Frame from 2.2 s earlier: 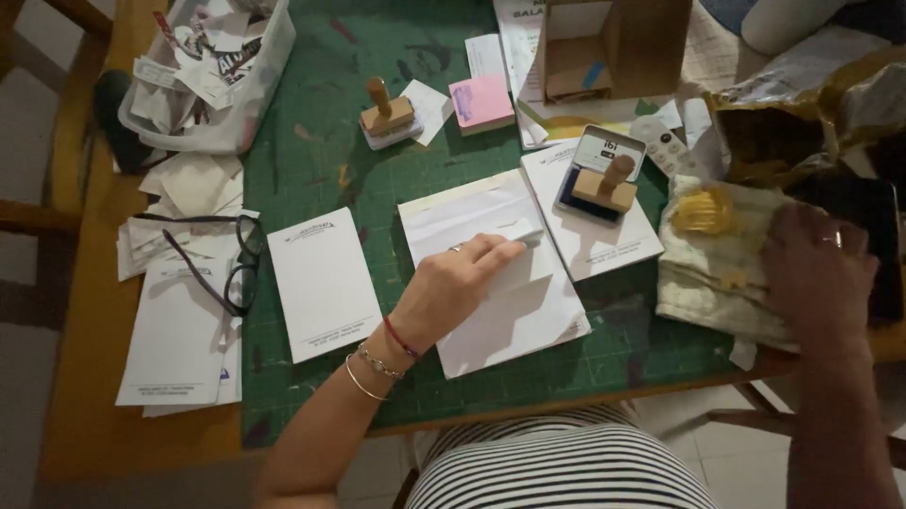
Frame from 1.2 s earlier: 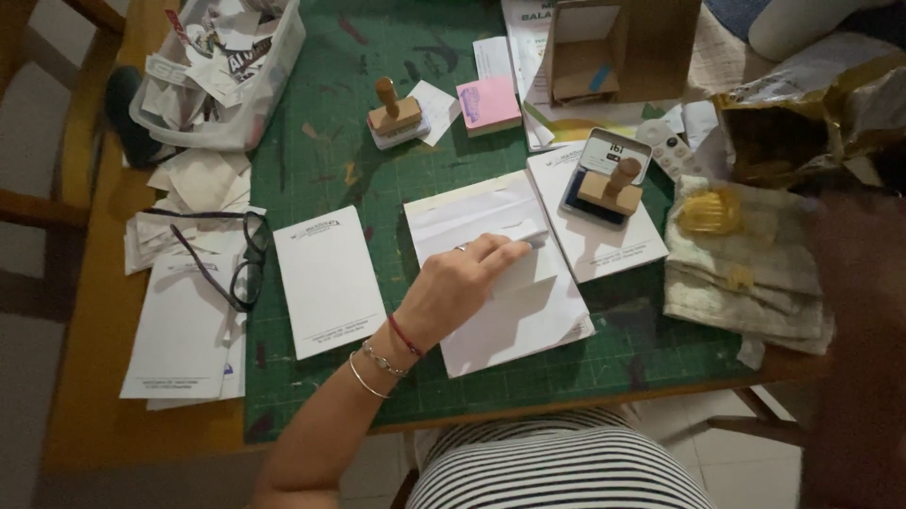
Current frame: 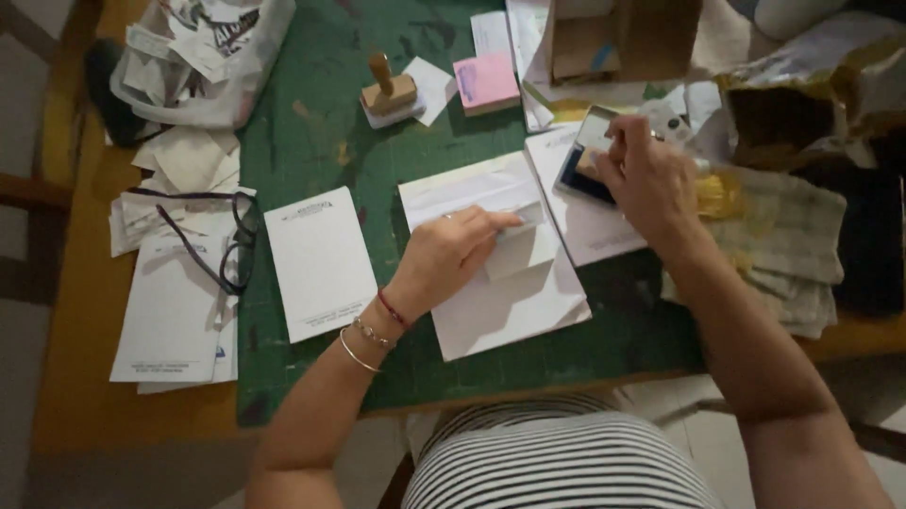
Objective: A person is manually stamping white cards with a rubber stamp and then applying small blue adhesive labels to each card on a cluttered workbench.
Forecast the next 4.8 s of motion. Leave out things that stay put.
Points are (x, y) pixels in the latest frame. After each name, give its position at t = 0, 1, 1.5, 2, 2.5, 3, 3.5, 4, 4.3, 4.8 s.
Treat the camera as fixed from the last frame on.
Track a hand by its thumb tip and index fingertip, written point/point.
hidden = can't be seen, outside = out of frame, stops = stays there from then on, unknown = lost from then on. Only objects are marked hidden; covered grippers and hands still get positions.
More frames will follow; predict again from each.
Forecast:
wooden-handled rubber stamp: (596, 165) (596, 161) (591, 164) (525, 259) (509, 260) (507, 258) (574, 218) (594, 174) stops
left hand: (495, 233)/(517, 219) (491, 243)/(520, 230) (485, 239)/(514, 224) (487, 230)/(516, 207) (488, 224)/(514, 201) (489, 226)/(517, 203) (494, 239)/(518, 224) (511, 264)/(505, 255) (519, 288)/(508, 254) (509, 294)/(509, 256)
right hand: (607, 159)/(618, 136) (601, 157)/(616, 134) (600, 157)/(615, 135) (531, 256)/(538, 242) (511, 258)/(509, 241) (507, 258)/(507, 242) (593, 199)/(603, 190) (616, 153)/(621, 146) stops

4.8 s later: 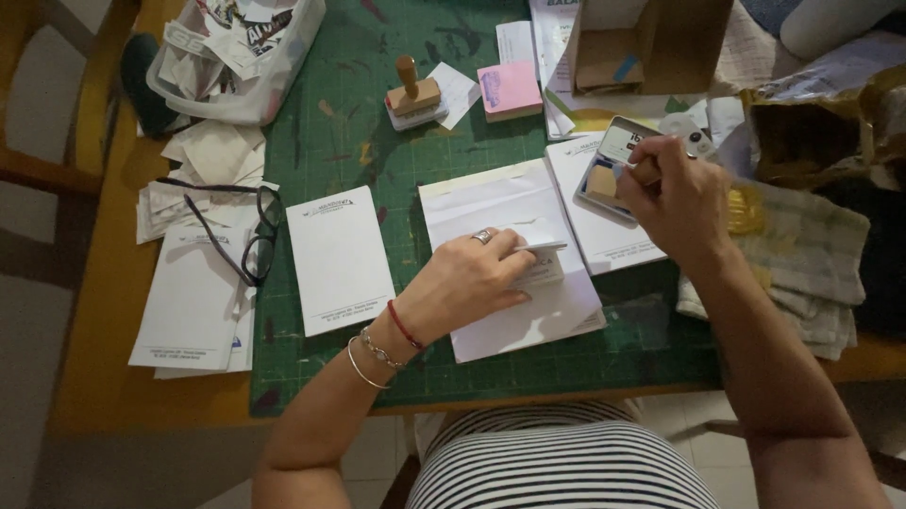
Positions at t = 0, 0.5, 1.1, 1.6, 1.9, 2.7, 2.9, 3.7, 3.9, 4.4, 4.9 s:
left hand: (524, 300)/(526, 262) (521, 291)/(528, 263) (518, 292)/(525, 260) (520, 292)/(530, 256) (518, 291)/(529, 257) (521, 269)/(521, 256) (520, 264)/(525, 255) (515, 261)/(544, 243) (517, 263)/(550, 237) stops
right hand: (633, 167)/(640, 159) (645, 159)/(655, 147) (628, 167)/(643, 148) (625, 166)/(640, 152) (623, 169)/(641, 152) (623, 169)/(641, 150) (622, 168)/(640, 150) (622, 167)/(638, 148) (623, 166)/(638, 149) (620, 167)/(637, 151) (612, 171)/(631, 154)

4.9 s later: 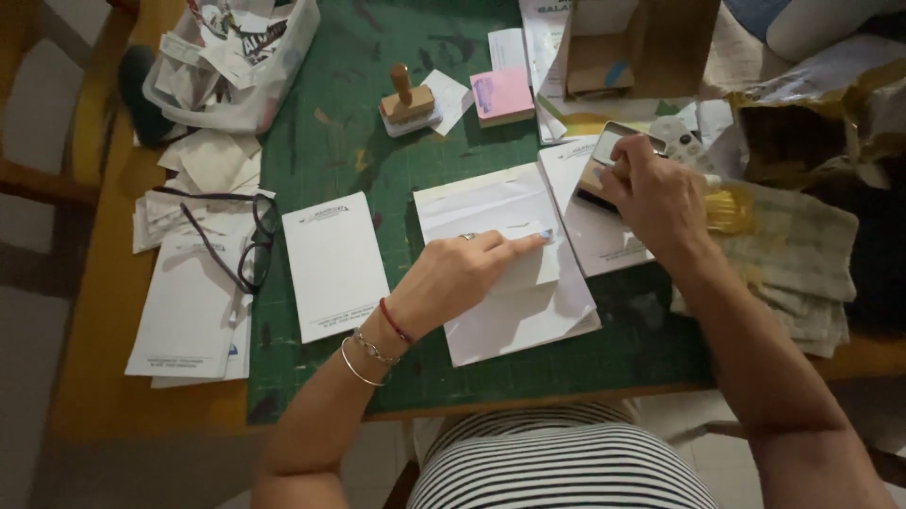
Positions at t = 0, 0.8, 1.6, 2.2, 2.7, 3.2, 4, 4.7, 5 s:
wooden-handled rubber stamp: (602, 181) (604, 186) (519, 267) (518, 272) (616, 180) (607, 187) stops
small stack of white cards: (518, 262) (517, 256) (512, 241) (516, 246) (521, 257) stops
left hand: (507, 261)/(542, 236) (500, 250)/(534, 219) (503, 234)/(511, 214) (503, 243)/(509, 217) (511, 256)/(503, 261) (515, 275)/(518, 259) (511, 286)/(523, 249) (515, 259)/(510, 256) (512, 256)/(502, 255)
right hand: (604, 173)/(622, 156) (610, 179)/(627, 159) (523, 264)/(526, 247) (515, 271)/(519, 258) (626, 164)/(648, 154) (613, 175)/(629, 163) stops

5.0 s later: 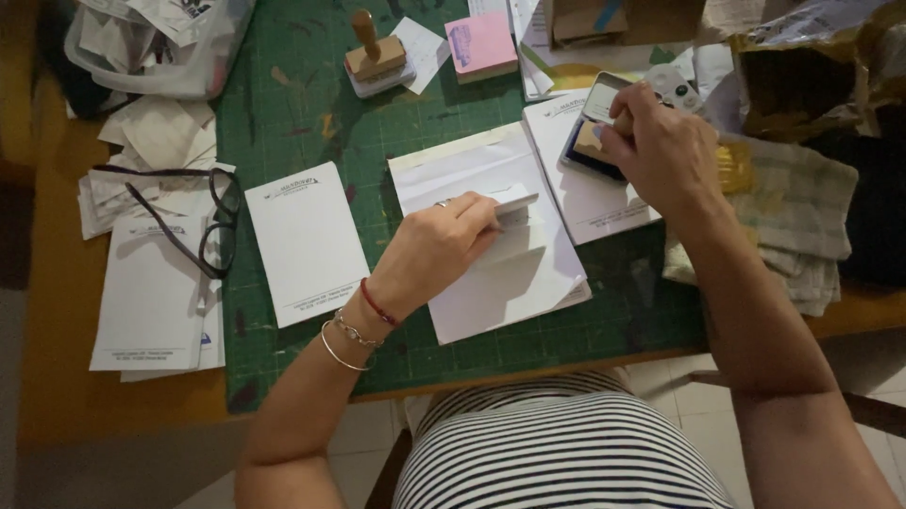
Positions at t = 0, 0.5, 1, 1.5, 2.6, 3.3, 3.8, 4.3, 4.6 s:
wooden-handled rubber stamp: (597, 141) (597, 141) (600, 138) (596, 141) (508, 238) (508, 235) (589, 193) hidden hidden
left hand: (498, 227)/(487, 227) (502, 243)/(501, 228) (498, 255)/(506, 219) (483, 225)/(504, 208) (475, 210)/(498, 186) (480, 219)/(502, 192) (474, 215)/(497, 192) (488, 216)/(505, 200) (494, 217)/(504, 201)
right hand: (602, 129)/(623, 113) (604, 128)/(623, 110) (607, 125)/(626, 107) (602, 127)/(620, 112) (517, 229)/(511, 209) (512, 233)/(505, 210) (563, 181)/(551, 164) (548, 207)/(537, 203) (552, 214)/(542, 210)

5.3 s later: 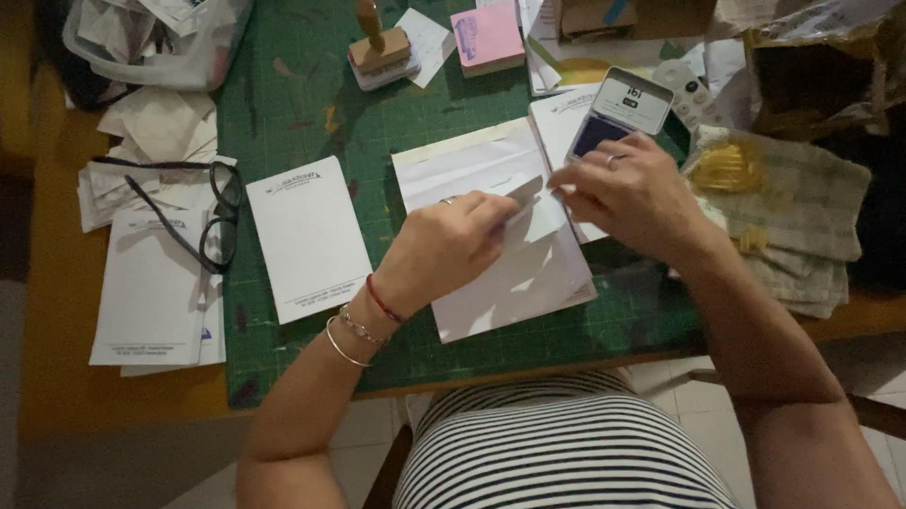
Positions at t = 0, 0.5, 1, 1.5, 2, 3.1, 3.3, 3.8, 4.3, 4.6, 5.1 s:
wooden-handled rubber stamp: hidden (617, 125) (605, 135) (607, 143) (512, 234) (614, 149) (619, 129) (609, 137) (609, 136) (614, 140) (626, 139)
left hand: (500, 231)/(515, 210) (475, 213)/(509, 195) (476, 212)/(507, 185) (487, 216)/(510, 188) (482, 215)/(509, 179) (477, 211)/(505, 195) (487, 213)/(498, 215) (508, 263)/(507, 213) (503, 254)/(507, 210) (495, 227)/(506, 211) (492, 221)/(511, 204)
right hand: (552, 197)/(555, 187) (615, 94)/(629, 93) (610, 123)/(631, 106) (632, 117)/(644, 111) (518, 230)/(518, 210) (643, 123)/(659, 120) (632, 110)/(656, 101) (613, 122)/(636, 110) (613, 122)/(636, 110) (626, 115)/(645, 68) (785, 152)/(789, 140)

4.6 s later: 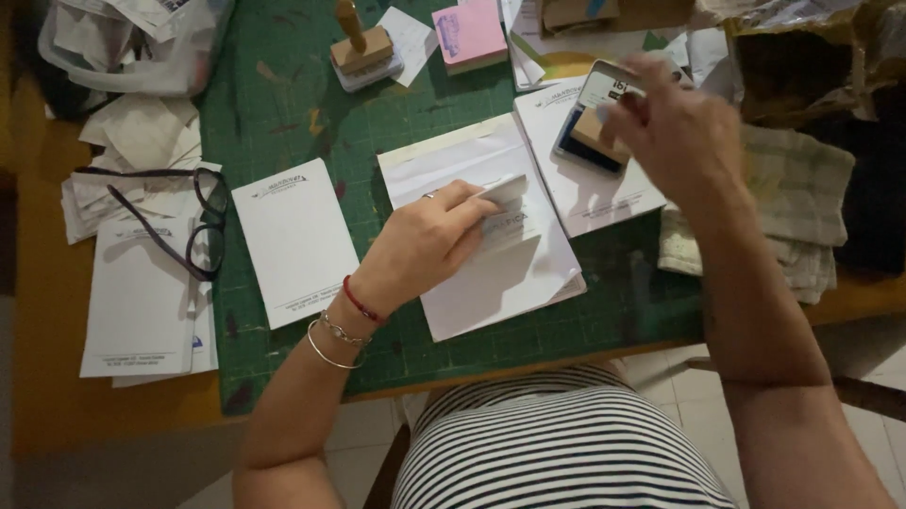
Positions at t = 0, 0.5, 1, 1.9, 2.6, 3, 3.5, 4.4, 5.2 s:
yellow ridged potato chip: (721, 156) (721, 156) (708, 157) outside hidden hidden hidden hidden hidden
left hand: (483, 225)/(494, 208) (480, 218)/(498, 201) (480, 220)/(499, 203) (480, 221)/(501, 202) (479, 222)/(505, 206) (478, 225)/(505, 208) (476, 220)/(501, 205) (475, 216)/(504, 196) (498, 254)/(491, 202)
right hand: (611, 108)/(627, 60) (770, 140)/(774, 127) (728, 167)/(738, 152) outside (661, 463)/(631, 462) (723, 451)/(667, 433) (802, 245)/(817, 237) (586, 128)/(616, 92) (590, 117)/(613, 99)

